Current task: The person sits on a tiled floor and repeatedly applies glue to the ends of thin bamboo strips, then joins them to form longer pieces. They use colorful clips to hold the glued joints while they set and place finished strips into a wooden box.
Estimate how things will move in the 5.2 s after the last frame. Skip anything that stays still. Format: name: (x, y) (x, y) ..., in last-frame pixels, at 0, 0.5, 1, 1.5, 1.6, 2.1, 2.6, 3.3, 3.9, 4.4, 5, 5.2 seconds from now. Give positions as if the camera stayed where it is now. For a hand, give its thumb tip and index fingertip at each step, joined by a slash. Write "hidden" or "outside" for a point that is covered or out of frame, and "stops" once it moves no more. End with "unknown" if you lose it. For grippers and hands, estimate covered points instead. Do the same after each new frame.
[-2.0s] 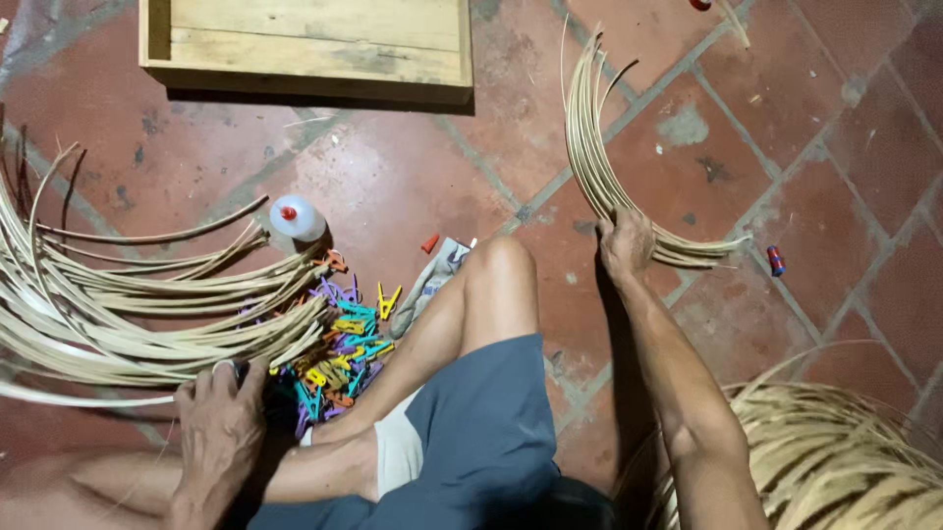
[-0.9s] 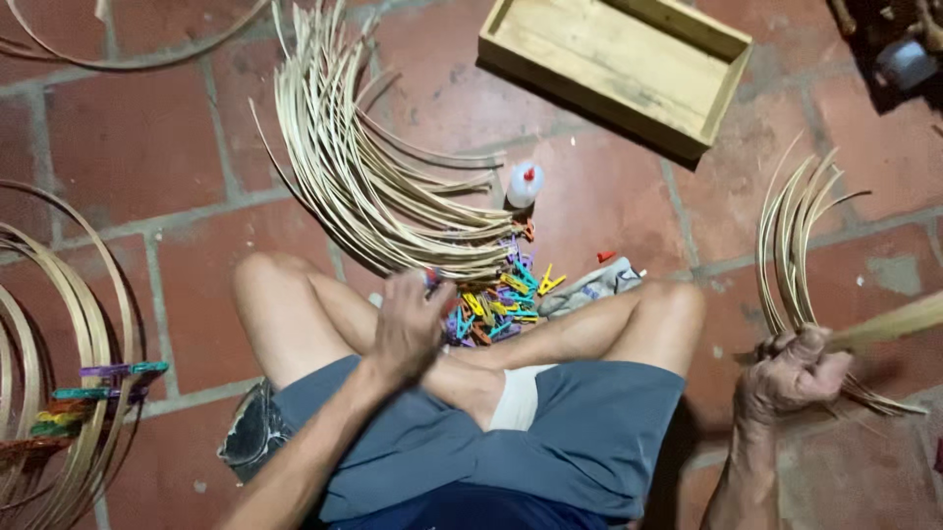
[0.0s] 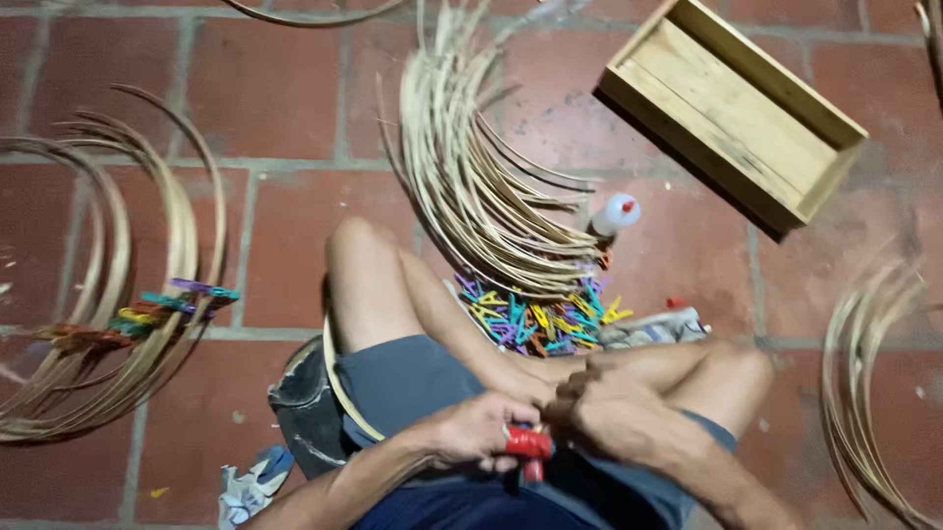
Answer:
small bunch of bamboo strips: (354, 417) (367, 428) (377, 409) (385, 402) (386, 403) (406, 379) (417, 175) hidden hidden hidden hidden hidden
small bunch of bamboo strips: hidden hidden hidden hidden hidden hidden (797, 308) outside (367, 368) (365, 397) (379, 384) (372, 394)
left hand: (533, 441)/(539, 452) (539, 395)/(556, 394) (576, 421)/(580, 432) (574, 452)/(590, 449) (572, 454)/(587, 455) (573, 413)/(597, 380) (506, 249)/(527, 233) (524, 272)/(546, 238) (531, 376)/(542, 337) (545, 397)/(554, 407) (579, 372)/(588, 375) (582, 371)/(595, 365)
right hand: (575, 420)/(567, 404) (632, 315)/(593, 303) (589, 345)/(579, 371) (574, 371)/(577, 404) (571, 374)/(576, 408) (645, 364)/(613, 369) (777, 332)/(792, 343) (929, 394)/(922, 392) (550, 386)/(546, 373) (603, 347)/(598, 299) (634, 327)/(596, 323) (629, 329)/(602, 335)

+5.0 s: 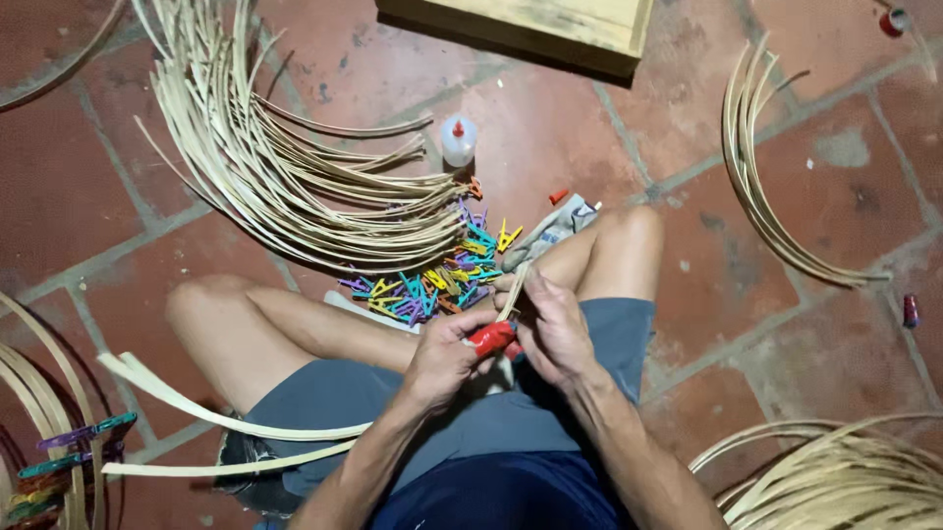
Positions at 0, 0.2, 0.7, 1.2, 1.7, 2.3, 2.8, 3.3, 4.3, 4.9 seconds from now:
small bunch of bamboo strips: (302, 443) (304, 453) (322, 442) (323, 422) (337, 362) (283, 207) hidden hidden hidden hidden
small bunch of bamboo strips: hidden hidden hidden hidden hidden (736, 179) (823, 116) (852, 171) (479, 352) (293, 461)
left hand: (503, 337)/(514, 335) (510, 332)/(522, 321) (534, 347)/(541, 355) (541, 361)/(546, 372) (517, 327)/(526, 318) (404, 248)/(414, 226) (421, 247)/(417, 208) (446, 264)/(441, 223) (451, 393)/(455, 405) (493, 360)/(508, 338)
right hand: (538, 271)/(504, 281) (538, 273)/(516, 289) (535, 283)/(533, 317) (522, 302)/(536, 336) (565, 278)/(547, 295) (745, 213)/(752, 214) (815, 165)/(799, 176) (722, 236)/(709, 238) (475, 346)/(466, 325) (527, 289)/(500, 300)

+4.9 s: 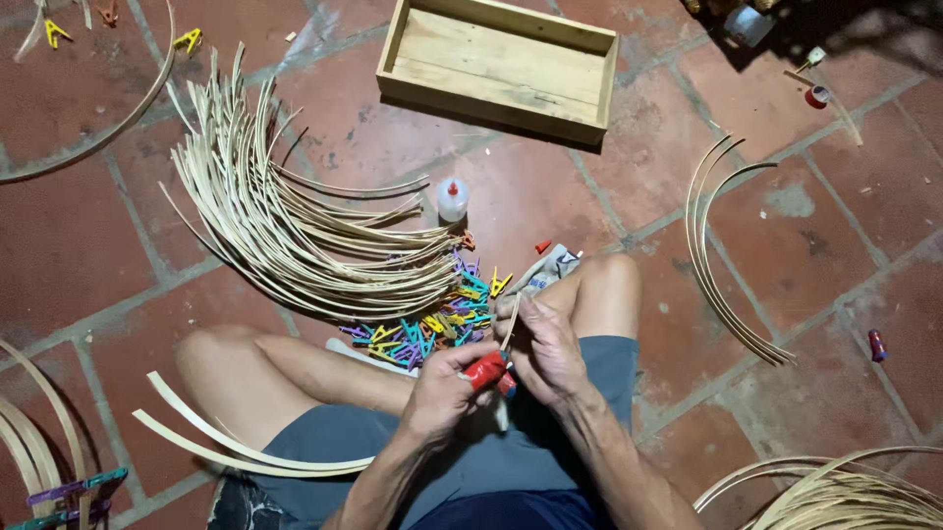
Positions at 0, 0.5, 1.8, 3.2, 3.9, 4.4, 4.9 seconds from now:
small bunch of bamboo strips: (309, 467) (301, 453) (311, 241) hidden hidden hidden hidden
small bunch of bamboo strips: (704, 265) (704, 265) (763, 184) (268, 461) (290, 467) (309, 449) (306, 438)
left hand: (498, 369)/(511, 349) (507, 381)/(521, 371) (436, 275)/(441, 255) (449, 401)/(454, 415) (488, 354)/(502, 355) (519, 381)/(533, 361) (523, 400)/(536, 399)
right hand: (527, 301)/(502, 313) (501, 315)/(503, 339) (749, 237)/(746, 241) (488, 360)/(479, 351) (503, 299)/(484, 311) (506, 318)/(511, 348) (508, 339)/(518, 370)

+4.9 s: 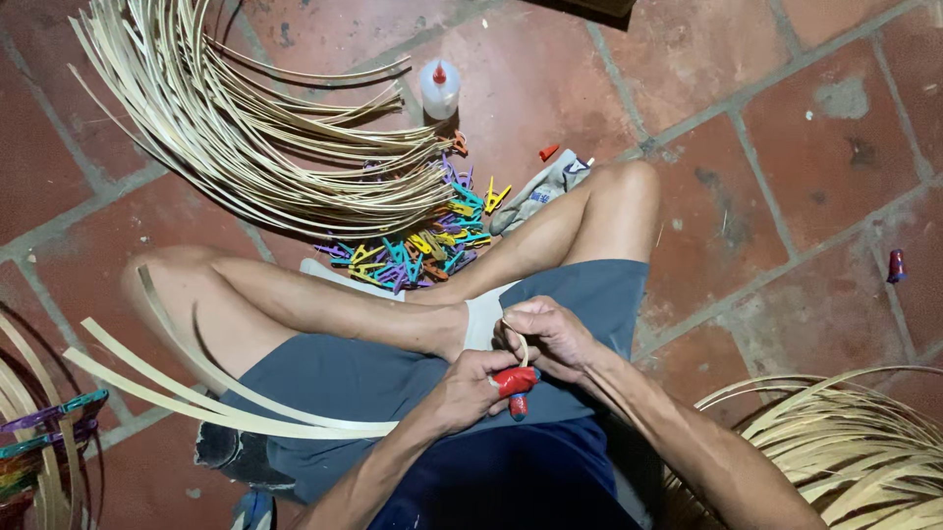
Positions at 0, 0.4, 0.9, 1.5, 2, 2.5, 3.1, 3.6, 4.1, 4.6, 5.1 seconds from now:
large bundle of curved bamboo strips: (248, 147) (248, 147) (248, 147) (270, 164) (292, 172) (289, 157) (288, 100) outside outside outside (325, 43)
small bunch of bamboo strips: (295, 423) (300, 437) (279, 216) hidden hidden hidden hidden hidden hidden hidden hidden
left hand: (525, 379)/(539, 377) (505, 377)/(522, 360) (417, 222)/(411, 221) (259, 229)/(214, 242) (295, 217)/(284, 220) (289, 186)/(325, 171) (324, 132)/(343, 114) (353, 130)/(338, 117) (336, 138)/(290, 144) (340, 117)/(290, 99) (377, 136)/(345, 129)
right hand: (510, 319)/(521, 351) (540, 315)/(525, 331) (506, 244)/(498, 225) (352, 174)/(353, 148) (353, 193)/(353, 165) (378, 214)/(339, 176) (355, 199)/(352, 97) (356, 169)/(369, 115) (342, 180)/(343, 157) (346, 169)/(341, 152) (353, 169)/(337, 156)

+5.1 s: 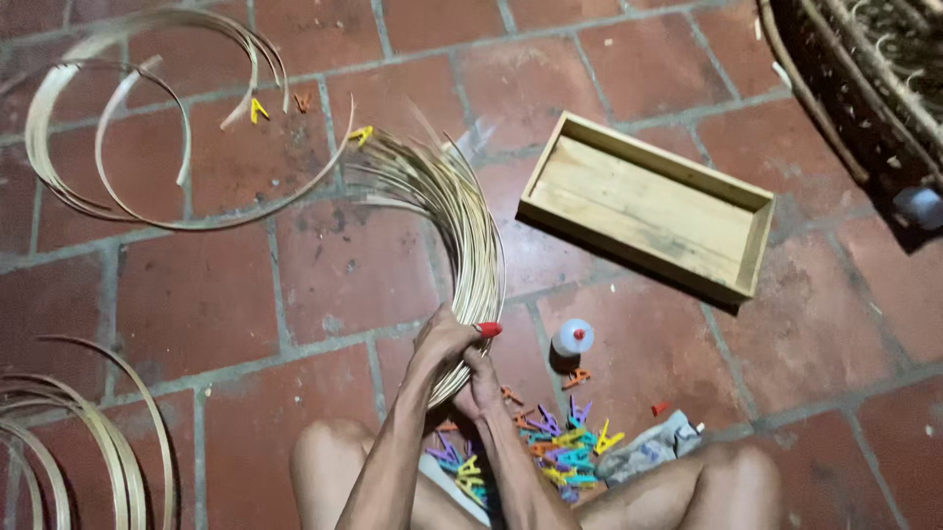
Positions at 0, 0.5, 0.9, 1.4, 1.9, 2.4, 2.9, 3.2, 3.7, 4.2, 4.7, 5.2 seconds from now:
shallow wooden box: (647, 208) (647, 208) (647, 208) (647, 208) (603, 241) (596, 228) (590, 242) stops
glue bottle with red nozzle: (572, 339) (572, 339) (572, 339) (572, 339) (572, 339) (572, 339) (572, 339) (572, 339) (577, 321) (659, 356) (661, 377) (661, 377)
large bundle of curved bamboo strips: (471, 258) (448, 206) (411, 237) (423, 229) (506, 200) (613, 192) (611, 201) (586, 214) (592, 209) (603, 236) (592, 258) (592, 258)
left hand: (495, 333)/(468, 318) (481, 340)/(457, 308) (463, 322)/(457, 317) (469, 341)/(463, 330) (497, 327)/(486, 290) (548, 315)/(525, 274) (554, 319)/(516, 266) (528, 307)/(489, 253) (522, 302)/(501, 261) (554, 323)/(533, 296) (535, 344)/(524, 333) (539, 367)/(541, 357)
right hand: (465, 350)/(453, 332) (467, 355)/(469, 340) (440, 364)/(453, 344) (625, 282)/(650, 247) (609, 309)/(616, 295) (591, 293)/(599, 283) (575, 287)/(572, 276) (608, 295)/(607, 283) (553, 332)/(580, 305) (630, 363)/(688, 349) (583, 339)/(575, 334) (567, 325)/(566, 325)

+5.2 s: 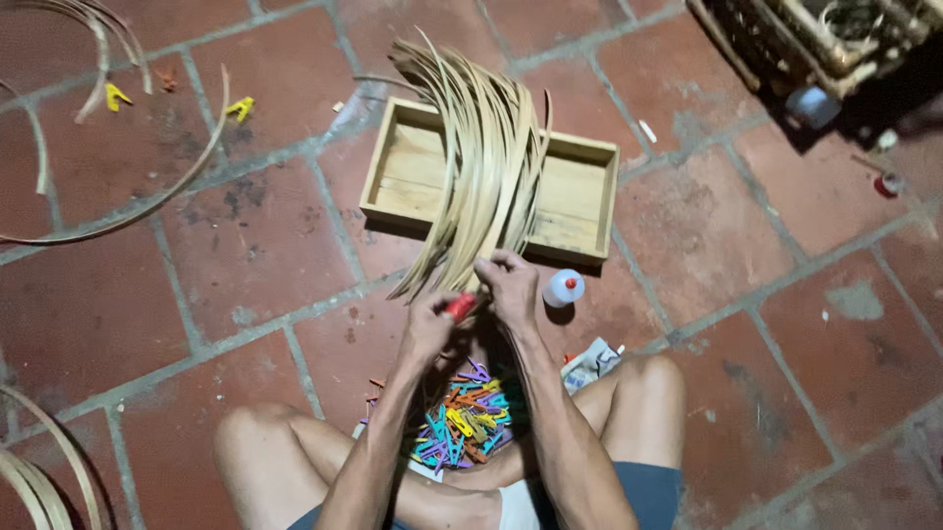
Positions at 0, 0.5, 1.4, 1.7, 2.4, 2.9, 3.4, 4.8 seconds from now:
glue bottle with red nozzle: (564, 289) (564, 289) (564, 289) (564, 289) (564, 289) (564, 289) (564, 289) (519, 397)
single thin bamboo strip: (494, 206) (397, 300) (455, 211) (380, 268) (294, 289) (319, 259) (317, 302) (314, 337)
single thin bamboo strip: hidden (423, 297) (264, 503) (320, 457) (304, 462) (298, 460) (353, 404) (335, 455)
left hand: (461, 305)/(463, 295) (334, 221)/(354, 217) (172, 475)/(153, 434) (365, 501)/(344, 451) (360, 499)/(343, 450) (378, 489)/(362, 447) (411, 491)/(393, 443) (397, 516)/(385, 453)
right hand: (478, 259)/(480, 260) (507, 460)/(503, 445) (475, 319)/(475, 319) (386, 307)/(390, 301) (309, 365)/(322, 354) (379, 438)/(365, 399) (398, 468)/(373, 431) (521, 437)/(495, 373)

